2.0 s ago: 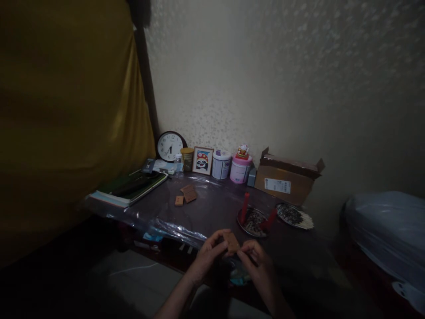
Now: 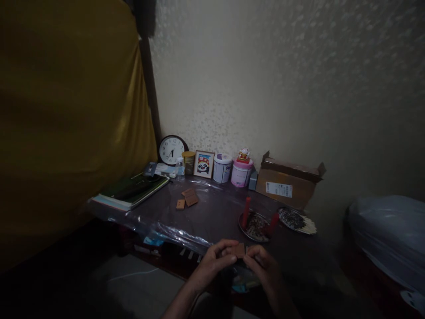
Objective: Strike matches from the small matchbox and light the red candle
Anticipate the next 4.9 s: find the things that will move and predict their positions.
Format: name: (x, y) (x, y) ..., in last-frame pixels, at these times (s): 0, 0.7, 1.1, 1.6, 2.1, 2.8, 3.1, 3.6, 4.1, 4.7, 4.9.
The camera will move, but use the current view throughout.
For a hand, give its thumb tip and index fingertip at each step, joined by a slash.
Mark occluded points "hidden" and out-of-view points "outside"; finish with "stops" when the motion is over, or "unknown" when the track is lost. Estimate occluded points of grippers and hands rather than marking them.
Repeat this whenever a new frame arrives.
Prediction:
small brown matchbox: (238, 252) (236, 247) (235, 246) (227, 262) (226, 270) (230, 279) stops
wooden matchstick: (246, 251) (254, 242) (252, 243) (250, 248) (241, 264) hidden hidden hidden hidden hidden hidden
left hand: (235, 258)/(237, 245) (231, 251)/(235, 241) (229, 246)/(233, 238) (221, 265)/(226, 255) (222, 276)/(225, 261) (225, 287)/(228, 269) (224, 289)/(228, 269) (223, 286)/(225, 272) (223, 290)/(227, 270) (225, 288)/(227, 271) (225, 287)/(228, 270)
right hand: (243, 256)/(248, 262) (250, 249)/(253, 240) (251, 247)/(252, 241) (254, 246)/(252, 249) (253, 266)/(250, 267) (246, 284)/(239, 278) (247, 285)/(239, 279) (246, 288)/(238, 279) (246, 286)/(239, 279) (248, 283)/(242, 279) (250, 282)/(245, 278)

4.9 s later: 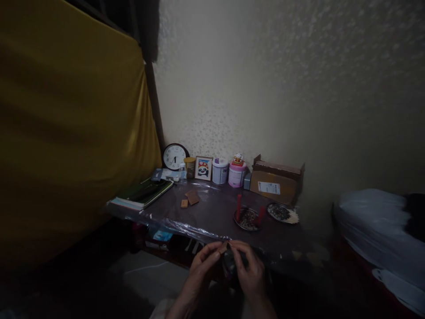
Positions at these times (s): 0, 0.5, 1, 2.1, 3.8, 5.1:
small brown matchbox: (222, 248) (221, 246) (221, 246) (223, 246) (213, 245) (207, 246)
wooden matchstick: hidden (231, 241) (238, 241) (230, 242) (247, 234) (249, 221)
left hand: (218, 254)/(221, 245) (218, 248)/(221, 242) (218, 248)/(221, 241) (219, 250)/(223, 244) (208, 251)/(211, 245) (202, 248)/(206, 243)
right hand: (235, 251)/(232, 248) (241, 250)/(236, 247) (247, 242)/(244, 241) (237, 249)/(233, 247) (255, 239)/(250, 239) (255, 224)/(253, 222)

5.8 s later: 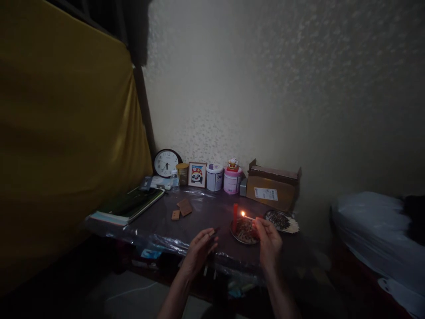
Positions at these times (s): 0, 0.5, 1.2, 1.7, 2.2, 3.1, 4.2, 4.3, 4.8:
wooden matchstick: (249, 217) (251, 220) (250, 221) (248, 222) (245, 220) (246, 212) (243, 206) (243, 206) (242, 203)
right hand: (257, 221)/(257, 221) (259, 224)/(260, 223) (258, 227)/(258, 226) (254, 227)/(256, 227) (250, 226)/(252, 226) (251, 215)/(252, 216) (248, 209)/(248, 210) (248, 209)/(248, 209) (247, 205)/(246, 207)

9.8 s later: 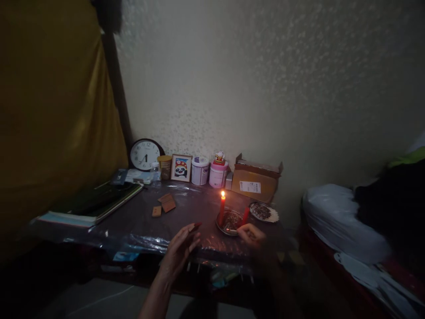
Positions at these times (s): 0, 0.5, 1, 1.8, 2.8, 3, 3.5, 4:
small brown matchbox: (196, 226) (195, 227) (195, 227) (200, 226) (202, 226) (202, 226) (204, 228) (211, 242)
wooden matchstick: (234, 230) (241, 236) (247, 239) (279, 220) (275, 216) (274, 217) hidden hidden
left hand: (188, 230)/(194, 225) (187, 231)/(192, 225) (187, 231)/(192, 225) (192, 230)/(198, 225) (194, 230)/(199, 225) (194, 230)/(199, 226) (196, 232)/(200, 228) (207, 247)/(209, 238)
right hand: (241, 228)/(243, 235) (250, 233)/(251, 239) (252, 236)/(252, 239) (284, 221)/(283, 222) (282, 218)/(280, 219) (279, 218)/(278, 219) (285, 216)/(282, 216) (221, 240)/(218, 243)

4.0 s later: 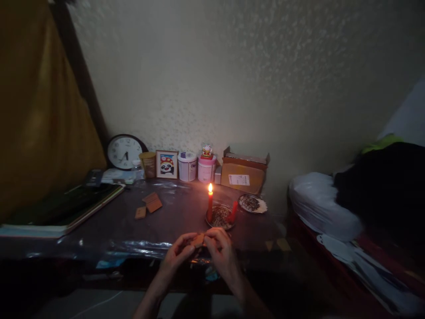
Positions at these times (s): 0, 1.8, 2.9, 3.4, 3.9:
left hand: (195, 246)/(197, 236) (198, 253)/(200, 240) stops
right hand: (209, 238)/(206, 240) (202, 249)/(203, 242) stops

